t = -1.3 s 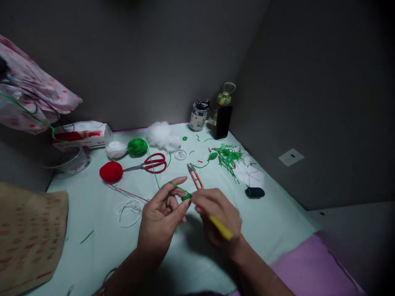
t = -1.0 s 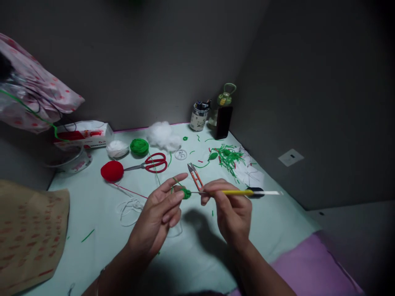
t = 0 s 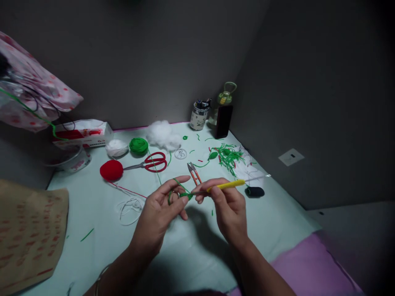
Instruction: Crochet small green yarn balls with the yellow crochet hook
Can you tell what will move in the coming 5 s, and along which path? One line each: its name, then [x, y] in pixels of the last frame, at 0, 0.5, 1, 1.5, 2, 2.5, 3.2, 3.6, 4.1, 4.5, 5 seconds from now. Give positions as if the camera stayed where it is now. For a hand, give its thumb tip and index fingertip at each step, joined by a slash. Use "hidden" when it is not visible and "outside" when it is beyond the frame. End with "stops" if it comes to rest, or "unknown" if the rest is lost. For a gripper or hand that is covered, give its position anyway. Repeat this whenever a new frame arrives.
yellow crochet hook: [230, 185] [235, 191] [236, 193] [228, 183] [235, 196] [225, 192] [224, 182] [229, 202] [228, 187] [227, 202] [222, 189]
right hand: [212, 187]/[201, 189] [213, 189]/[203, 190] [212, 190]/[202, 189] [213, 186]/[203, 188] [208, 195]/[197, 193] [205, 190]/[196, 190] [208, 183]/[199, 184] [205, 200]/[192, 195] [210, 187]/[200, 189] [205, 195]/[195, 192] [203, 190]/[196, 190]

